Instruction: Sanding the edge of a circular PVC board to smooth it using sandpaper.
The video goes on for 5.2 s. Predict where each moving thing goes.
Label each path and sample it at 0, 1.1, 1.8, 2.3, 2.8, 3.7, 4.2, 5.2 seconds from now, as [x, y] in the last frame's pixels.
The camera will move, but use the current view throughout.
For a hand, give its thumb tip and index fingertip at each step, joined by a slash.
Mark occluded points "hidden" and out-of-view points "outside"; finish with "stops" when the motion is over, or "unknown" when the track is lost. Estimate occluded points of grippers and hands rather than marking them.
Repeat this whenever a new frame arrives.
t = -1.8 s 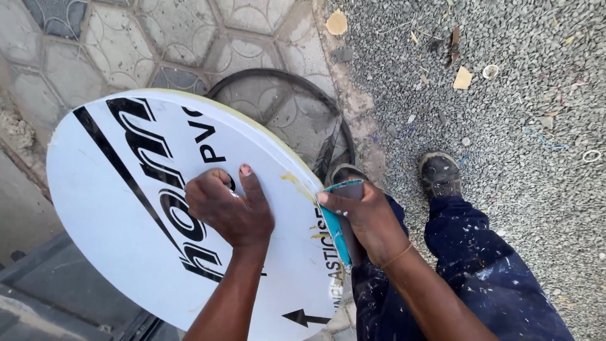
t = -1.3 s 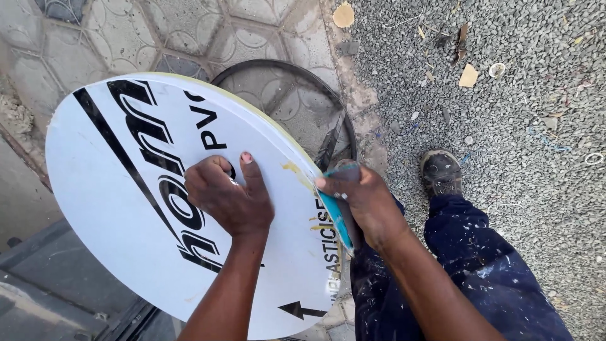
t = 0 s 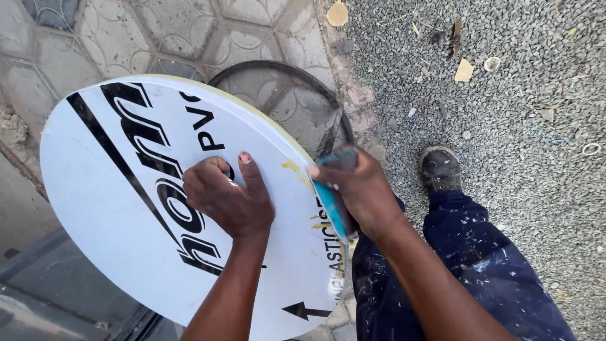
round white PVC board with black lettering: [193, 210] [194, 208] [197, 201] [202, 204] [200, 205] [192, 208] [192, 205] [186, 200]
folded dark sandpaper with teal backing: [335, 194] [342, 198] [339, 190] [343, 194] [333, 186] [338, 207] [350, 211] [336, 185]
right hand: [305, 176]/[327, 174] [318, 181]/[336, 176] [316, 173]/[332, 170] [315, 177]/[336, 179] [312, 166]/[334, 171] [314, 175]/[334, 185] [332, 184]/[347, 192] [313, 166]/[337, 171]

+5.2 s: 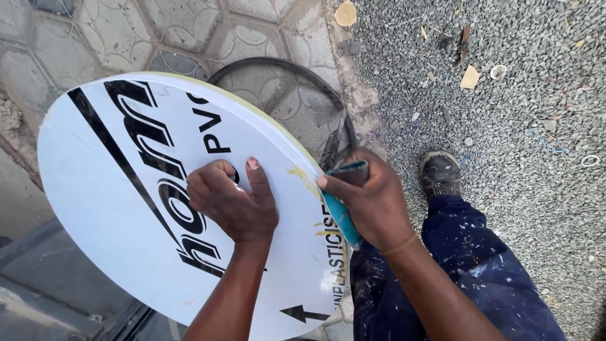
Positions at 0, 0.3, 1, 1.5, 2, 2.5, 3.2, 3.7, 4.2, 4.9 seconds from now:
round white PVC board with black lettering: [193, 210] [194, 213] [195, 214] [197, 217] [198, 215] [203, 221] [236, 211] [237, 213] [244, 218] [242, 221]
folded dark sandpaper with teal backing: [344, 200] [350, 212] [334, 200] [338, 211] [372, 245] [383, 245] [371, 245] [367, 240] stops
left hand: [254, 163]/[234, 172] [253, 163]/[233, 172] [250, 168]/[231, 176] [249, 167]/[230, 177] [248, 165]/[229, 173] [248, 172]/[232, 181] [317, 211]/[331, 197] [315, 211]/[322, 192] [313, 203]/[317, 189] [311, 202]/[310, 194]
right hand: [321, 180]/[344, 185] [326, 190]/[346, 193] [313, 179]/[336, 183] [310, 184]/[335, 189] [357, 213]/[354, 199] [380, 214]/[357, 206] [367, 221]/[348, 210] [362, 216]/[345, 207] stops

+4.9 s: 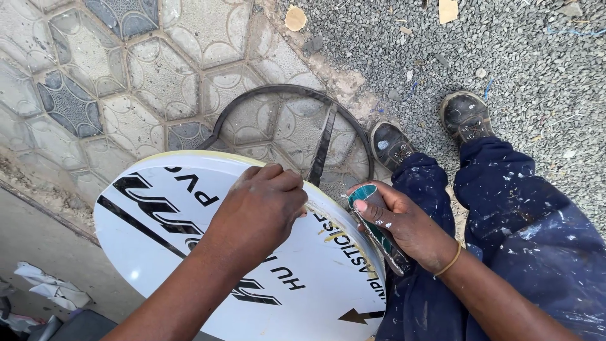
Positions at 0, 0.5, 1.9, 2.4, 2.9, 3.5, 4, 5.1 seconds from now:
round white PVC board with black lettering: [240, 252] [242, 255] [250, 256] [261, 258] [264, 257] [269, 252] [271, 251] [263, 253]
folded dark sandpaper with teal backing: [376, 227] [373, 228] [372, 227] [371, 228] [371, 226] [368, 217] [369, 217] [375, 225]
left hand: [300, 212]/[299, 204] [298, 214]/[295, 198] [300, 189]/[301, 194] [300, 187]/[303, 193] [307, 191]/[312, 195] [301, 203]/[302, 197] [336, 185]/[320, 177] [295, 202]/[297, 201]

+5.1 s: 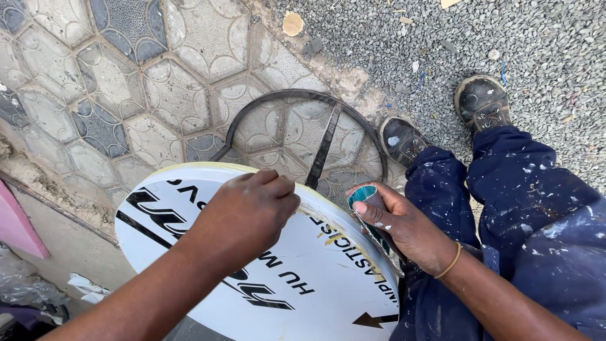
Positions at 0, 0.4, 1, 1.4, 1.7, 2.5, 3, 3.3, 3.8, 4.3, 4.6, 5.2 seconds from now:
round white PVC board with black lettering: [258, 260] [259, 263] [254, 258] [253, 259] [255, 260] [240, 248] [236, 251] [231, 251] [230, 253] [224, 255] [226, 256] [217, 254]
folded dark sandpaper with teal backing: [375, 227] [374, 226] [380, 219] [387, 219] [390, 221] [388, 252] [395, 266] [344, 225] [353, 234] [278, 186] [371, 252] [373, 184]
left hand: [287, 208]/[291, 207] [280, 218]/[295, 206] [285, 223]/[291, 200] [283, 220]/[286, 195] [282, 219]/[287, 195] [257, 190]/[253, 236] [222, 177]/[239, 228] [224, 178]/[237, 231] [223, 179]/[237, 233] [220, 181]/[226, 229] [224, 179]/[236, 231] [227, 178]/[237, 229]
right hand: [358, 202]/[348, 193] [357, 202]/[348, 191] [364, 194]/[354, 194] [377, 186]/[356, 186] [381, 187]/[358, 186] [375, 269]/[387, 233] [378, 273]/[390, 244] [332, 243]/[341, 211] [341, 240]/[350, 202] [265, 207]/[261, 150] [358, 268]/[364, 222] [353, 192]/[349, 156]

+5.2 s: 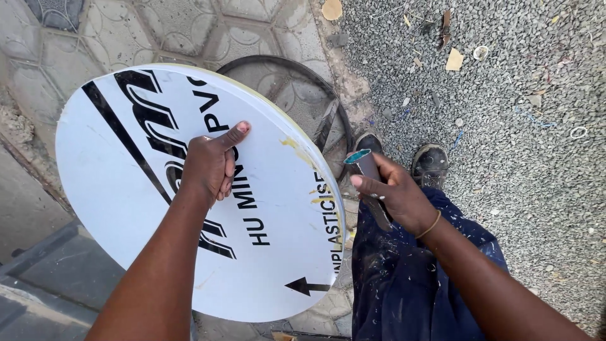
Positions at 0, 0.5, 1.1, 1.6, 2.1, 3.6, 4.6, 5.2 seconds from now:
folded dark sandpaper with teal backing: [367, 185] [361, 168] [351, 164] [321, 139] [330, 153] [321, 172] [342, 158] [332, 145]
right hand: [353, 183]/[352, 156] [353, 151]/[350, 151] [339, 157]/[339, 134] [309, 137]/[309, 125] [323, 146]/[321, 142] [319, 164]/[314, 151] [321, 150]/[330, 150] [306, 143]/[324, 142]

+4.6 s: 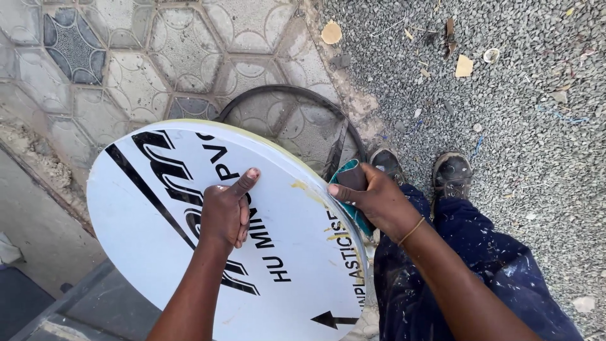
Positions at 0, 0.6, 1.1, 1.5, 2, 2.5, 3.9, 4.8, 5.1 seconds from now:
folded dark sandpaper with teal backing: [352, 192] [342, 181] [354, 198] [351, 194] [333, 174] [354, 203] [346, 212] [330, 209] [320, 205]
right hand: [331, 188]/[341, 183] [316, 182]/[333, 176] [324, 192]/[341, 185] [322, 191]/[340, 185] [309, 179]/[334, 170] [322, 196]/[344, 185] [331, 213]/[335, 195] [328, 199]/[321, 188] [322, 208]/[321, 189]

